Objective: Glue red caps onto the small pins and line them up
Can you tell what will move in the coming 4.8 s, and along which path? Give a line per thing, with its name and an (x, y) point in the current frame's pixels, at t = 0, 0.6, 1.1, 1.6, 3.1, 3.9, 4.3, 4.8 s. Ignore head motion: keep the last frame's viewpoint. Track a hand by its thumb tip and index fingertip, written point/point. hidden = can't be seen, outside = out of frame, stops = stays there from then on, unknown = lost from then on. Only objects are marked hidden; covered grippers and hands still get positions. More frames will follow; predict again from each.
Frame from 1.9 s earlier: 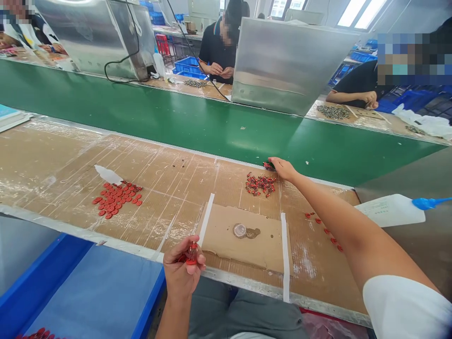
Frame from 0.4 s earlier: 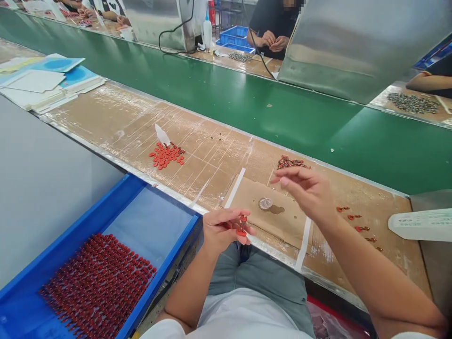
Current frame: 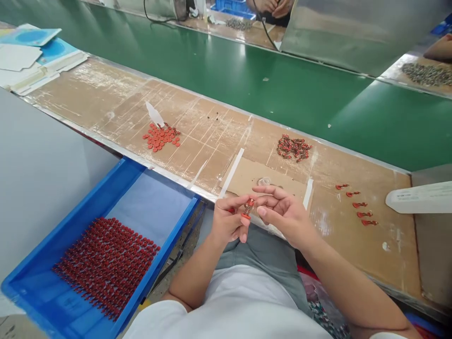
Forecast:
small red figurine on round base: (247, 210) (255, 226) (258, 234) (265, 244) (333, 247) (386, 241) (378, 236) (378, 236)
round red cap base: hidden hidden hidden hidden hidden (255, 226) (241, 220) (229, 248)
left hand: (247, 220)/(245, 198) (256, 237)/(254, 214) (255, 244)/(250, 232) (260, 254)/(254, 249) (315, 263)/(315, 239) (258, 222)/(261, 218) (239, 221)/(240, 209) (227, 236)/(237, 230)
right hand: (257, 209)/(253, 190) (252, 225)/(253, 205) (257, 234)/(257, 212) (261, 245)/(262, 219) (338, 251)/(331, 233) (379, 236)/(389, 236) (374, 250)/(377, 245) (231, 259)/(225, 251)

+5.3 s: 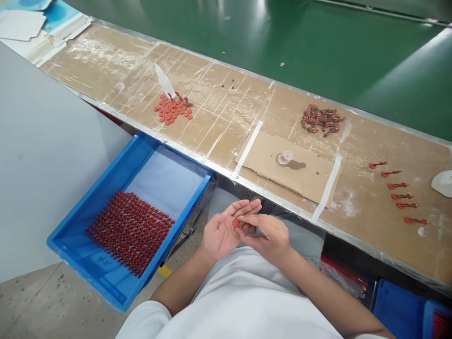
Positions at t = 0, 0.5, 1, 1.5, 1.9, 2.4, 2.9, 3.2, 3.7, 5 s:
round red cap base: (236, 223) (251, 213) (241, 206) (243, 202) (244, 200) (249, 188) (250, 187) (254, 185) (254, 186) (282, 179)
small red and black figurine pin: hidden hidden hidden (319, 140) (317, 139) (322, 134) (326, 136) (300, 148) (293, 153) (301, 177)
left hand: (229, 212)/(248, 203) (249, 213)/(256, 209) (241, 208)/(241, 200) (241, 203)/(240, 196) (243, 202)/(243, 195) (248, 189)/(247, 183) (248, 187)/(248, 182) (251, 187)/(252, 180) (251, 188)/(252, 182) (280, 181)/(282, 173)
right hand: (242, 229)/(240, 222) (256, 217)/(255, 209) (333, 132)/(338, 129) (334, 141)/(330, 132) (317, 141)/(312, 140) (323, 137)/(318, 137) (324, 139)/(324, 135) (301, 151)/(301, 145) (295, 154)/(292, 151) (297, 184)/(304, 175)

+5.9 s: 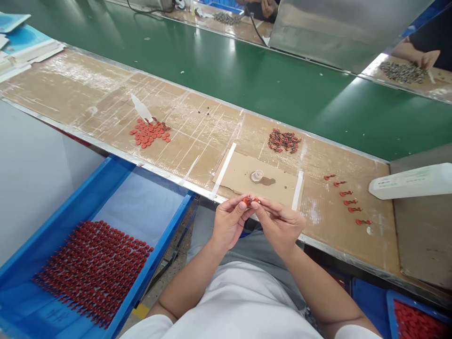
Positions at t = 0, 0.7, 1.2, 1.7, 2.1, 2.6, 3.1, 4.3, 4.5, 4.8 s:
round red cap base: (246, 202) (248, 204) (251, 206) (254, 204) (258, 206) (263, 209) (265, 221) (272, 228) (269, 217) (268, 212)
small red and black figurine pin: (254, 201) (255, 203) (260, 205) (263, 204) (267, 205) (272, 205) (272, 214) (278, 220) (277, 210) (277, 207)
left hand: (245, 203)/(245, 197) (249, 209)/(246, 199) (254, 214)/(249, 202) (257, 214)/(253, 207) (259, 216)/(259, 209) (260, 220)/(263, 212) (266, 225)/(257, 220) (272, 228)/(264, 225) (271, 221)/(265, 217) (268, 217)/(266, 213)
right hand: (253, 209)/(259, 199) (254, 211)/(259, 203) (258, 212)/(264, 206) (259, 209)/(265, 207) (262, 209)/(269, 207) (266, 210)/(276, 204) (266, 219)/(272, 212) (273, 224)/(278, 218) (272, 214)/(278, 210) (271, 210)/(278, 206)

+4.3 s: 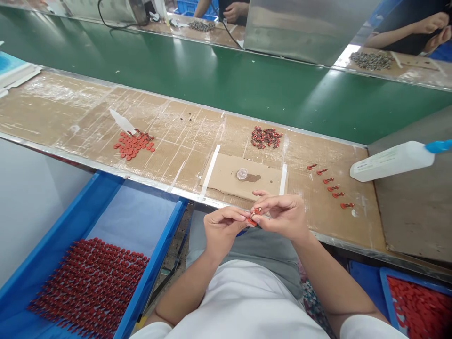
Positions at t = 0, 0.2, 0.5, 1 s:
round red cap base: (251, 221) (248, 211) (248, 207) (251, 203)
small red and black figurine pin: (256, 213) (255, 204) (255, 201) (259, 201)
left hand: (251, 222)/(244, 220) (250, 216)/(244, 213) (248, 212)/(245, 208) (252, 211)/(252, 202)
right hand: (252, 218)/(255, 211) (250, 209)/(255, 203) (250, 204)/(256, 200) (254, 203)/(261, 200)

